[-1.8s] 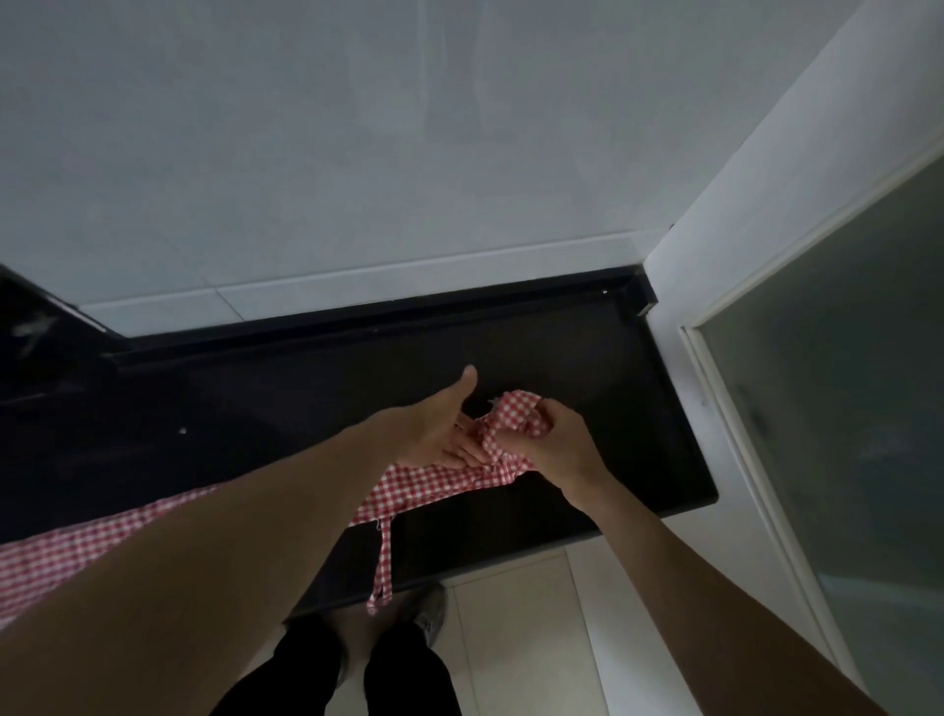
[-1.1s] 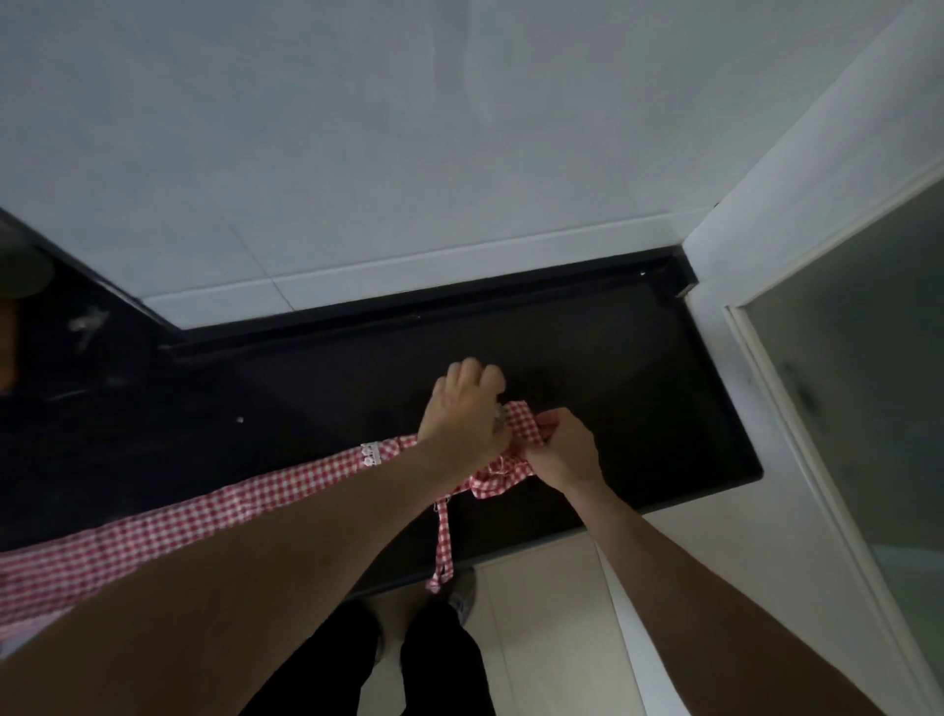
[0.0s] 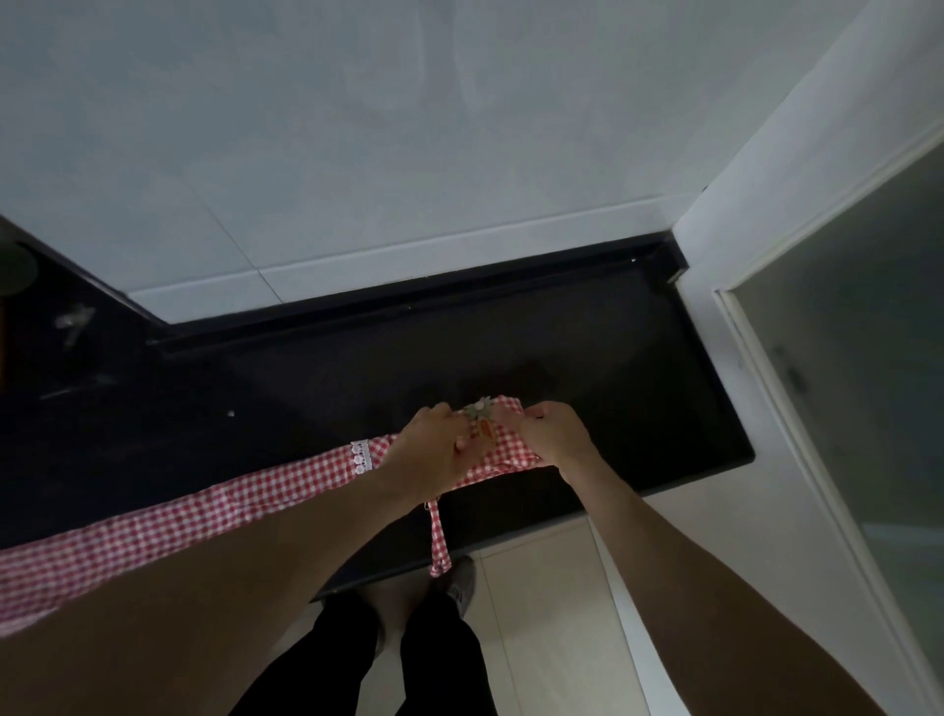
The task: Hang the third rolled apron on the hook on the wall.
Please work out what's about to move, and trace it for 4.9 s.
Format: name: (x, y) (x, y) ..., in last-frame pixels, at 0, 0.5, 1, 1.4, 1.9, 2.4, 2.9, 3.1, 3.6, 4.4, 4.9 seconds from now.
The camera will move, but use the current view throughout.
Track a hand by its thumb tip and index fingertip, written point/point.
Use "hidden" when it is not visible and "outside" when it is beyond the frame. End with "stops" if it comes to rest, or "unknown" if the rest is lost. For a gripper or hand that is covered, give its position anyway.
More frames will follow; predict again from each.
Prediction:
red and white gingham apron: (288, 487) (297, 505) (254, 502) (234, 511) (389, 511) (564, 437) (684, 354) (728, 324) (700, 348) (691, 139) (619, 211)
left hand: (486, 435)/(472, 434) (482, 436)/(485, 421) (476, 415)/(478, 437) (430, 469)/(388, 410) (472, 470)/(480, 448) (642, 348)/(624, 316) (815, 227)/(794, 243) (819, 273)/(814, 276) outside/(850, 161) outside/(753, 92) (754, 215)/(720, 159)
right hand: (493, 413)/(511, 434) (491, 413)/(500, 394) (476, 427)/(467, 432) (444, 471)/(478, 435) (484, 457)/(484, 411) (601, 334)/(610, 275) outside outside outside outside (822, 82)/outside

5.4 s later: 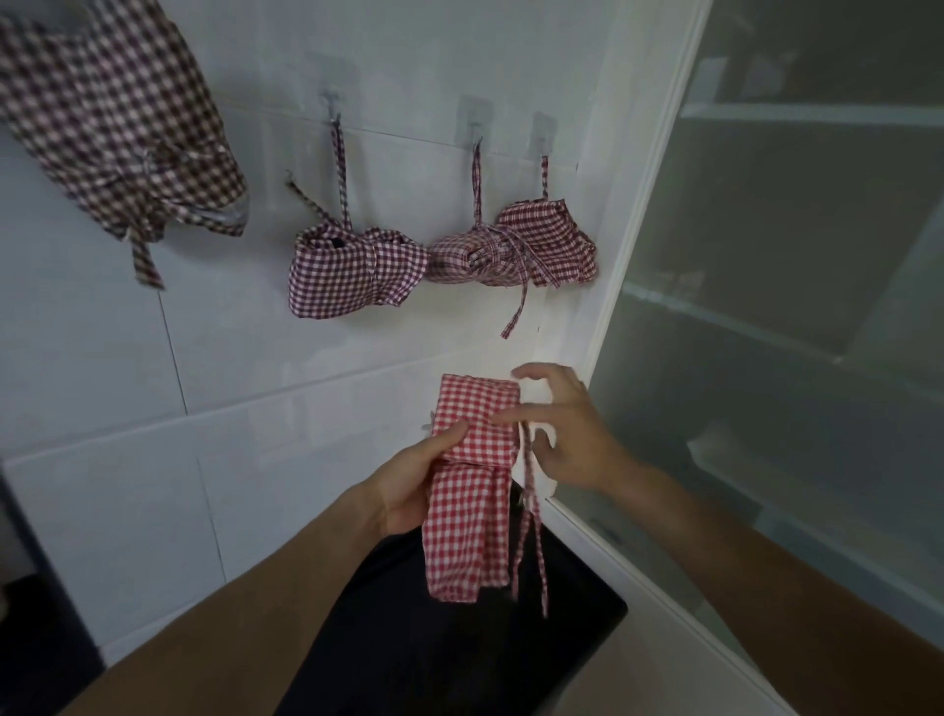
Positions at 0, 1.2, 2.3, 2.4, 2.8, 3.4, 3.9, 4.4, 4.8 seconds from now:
red and white gingham apron: (472, 480) (467, 451) (436, 445) (440, 449) (438, 438) (448, 454) (437, 624) (424, 684) (433, 683)
left hand: (477, 425)/(492, 442) (454, 413)/(483, 451) (409, 421)/(440, 445) (410, 425)/(442, 450) (406, 426)/(445, 439) (440, 444)/(462, 459) (421, 609)/(420, 629) (423, 669)/(432, 671) (445, 676)/(446, 699)
right hand: (530, 431)/(495, 404) (505, 458)/(492, 425) (478, 464)/(491, 462) (473, 459)/(485, 463) (486, 460)/(488, 453) (482, 472)/(495, 474) (435, 617)/(442, 639) (424, 692)/(431, 707) (471, 672)/(492, 691)

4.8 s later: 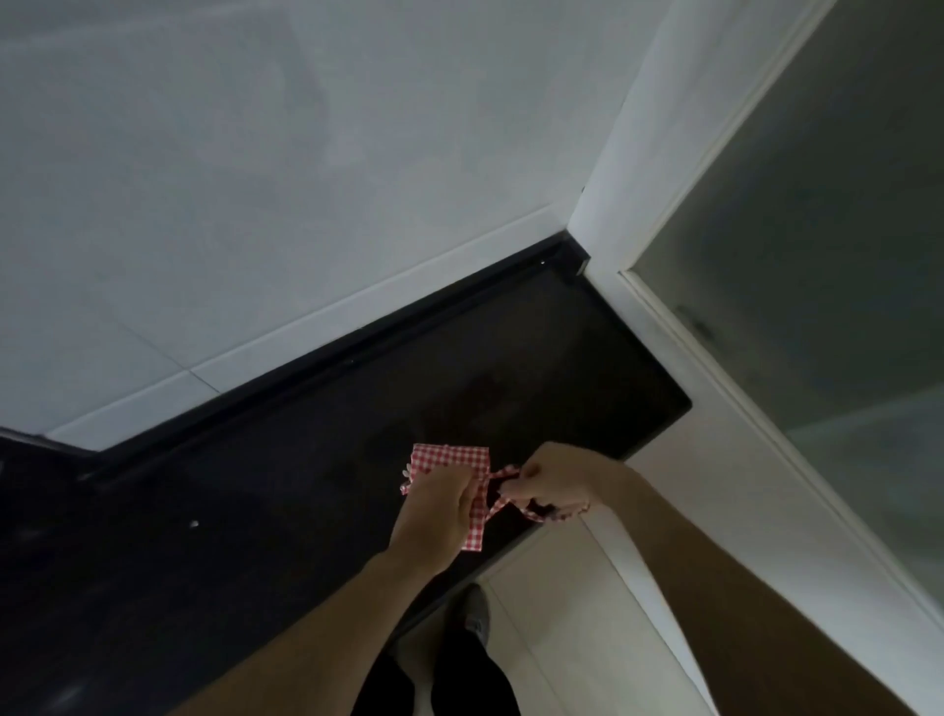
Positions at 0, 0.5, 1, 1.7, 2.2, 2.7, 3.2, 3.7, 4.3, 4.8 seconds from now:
red and white gingham apron: (454, 487) (457, 491) (464, 495) (489, 498) (492, 496) (493, 496) (493, 495) (494, 496) (494, 498) (501, 491)
left hand: (469, 479)/(469, 499) (464, 465)/(468, 490) (470, 461)/(487, 467) (504, 475)/(498, 461) (504, 474)/(509, 471) (500, 475)/(502, 469) (480, 463)/(496, 473) (497, 485)/(500, 479) (488, 459)/(492, 457) (496, 467)/(497, 453)
right hand: (500, 486)/(522, 505) (500, 461)/(503, 472) (486, 457)/(482, 451) (501, 464)/(492, 465) (514, 442)/(506, 457) (515, 440)/(508, 459) (514, 440)/(513, 465) (516, 445)/(506, 459) (511, 449)/(505, 465) (518, 441)/(510, 456)

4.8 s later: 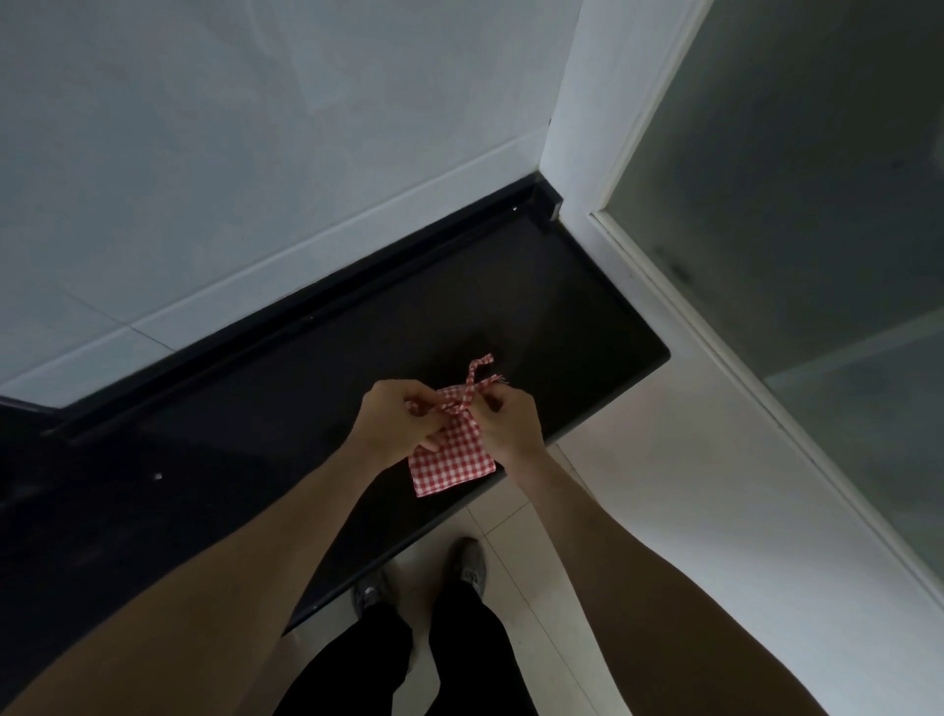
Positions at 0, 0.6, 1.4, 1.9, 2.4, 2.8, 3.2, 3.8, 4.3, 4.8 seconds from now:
red and white gingham apron: (451, 443) (453, 431) (456, 433) (443, 431) (436, 435) (453, 420) (457, 413) (457, 407) (455, 446) (456, 454)
left hand: (445, 419)/(447, 405) (423, 423)/(432, 400) (431, 423)/(429, 422) (399, 399)/(404, 412) (374, 427)/(382, 427) (377, 417)/(377, 440) (373, 403)/(378, 422) (438, 352)/(443, 376) (477, 417)/(484, 429) (468, 406)/(472, 429)
right hand: (471, 393)/(463, 408) (476, 392)/(468, 401) (476, 395)/(470, 405) (475, 402)/(472, 411) (468, 398)/(470, 415) (503, 400)/(501, 420) (518, 407)/(512, 417) (497, 422)/(497, 429) (475, 397)/(470, 406) (477, 423)/(474, 414)

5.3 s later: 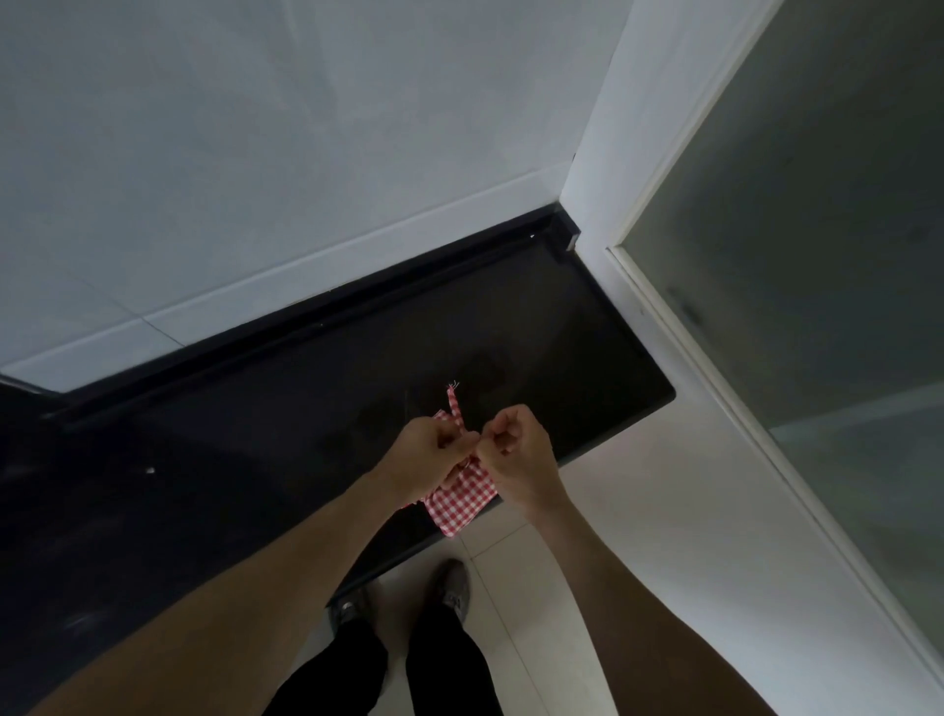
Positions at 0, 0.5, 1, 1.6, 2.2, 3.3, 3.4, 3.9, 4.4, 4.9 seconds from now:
red and white gingham apron: (456, 481) (454, 480) (456, 476) (425, 456) (433, 441) (445, 421) (446, 423) (462, 348) outside hidden
left hand: (473, 441)/(465, 461) (462, 443)/(471, 456) (459, 435)/(459, 442) (441, 434)/(431, 425) (434, 404)/(421, 414) (419, 380)/(418, 380) (421, 380)/(420, 383) (467, 304)/(484, 305) outside unknown
right hand: (474, 439)/(488, 429) (473, 437)/(483, 432) (475, 442)/(469, 433) (431, 448)/(438, 445) (419, 456)/(435, 427) (449, 471)/(459, 483) (448, 474)/(457, 487) (496, 309)/(495, 315) outside unknown

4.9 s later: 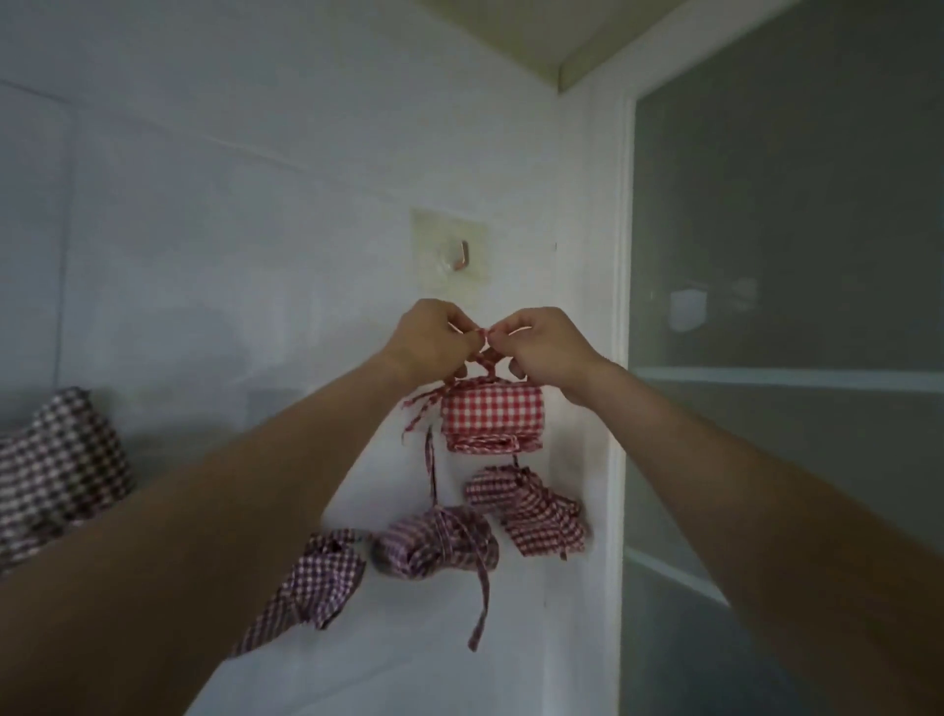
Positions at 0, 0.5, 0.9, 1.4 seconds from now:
red and white gingham apron: (491, 415) (480, 286) (487, 301) (477, 322)
left hand: (479, 331)/(475, 340) (452, 220)/(455, 229) (462, 239)/(448, 242) (453, 271)/(438, 302)
right hand: (492, 334)/(492, 344) (463, 236)/(466, 237) (468, 268)/(475, 273) (482, 284)/(481, 289)

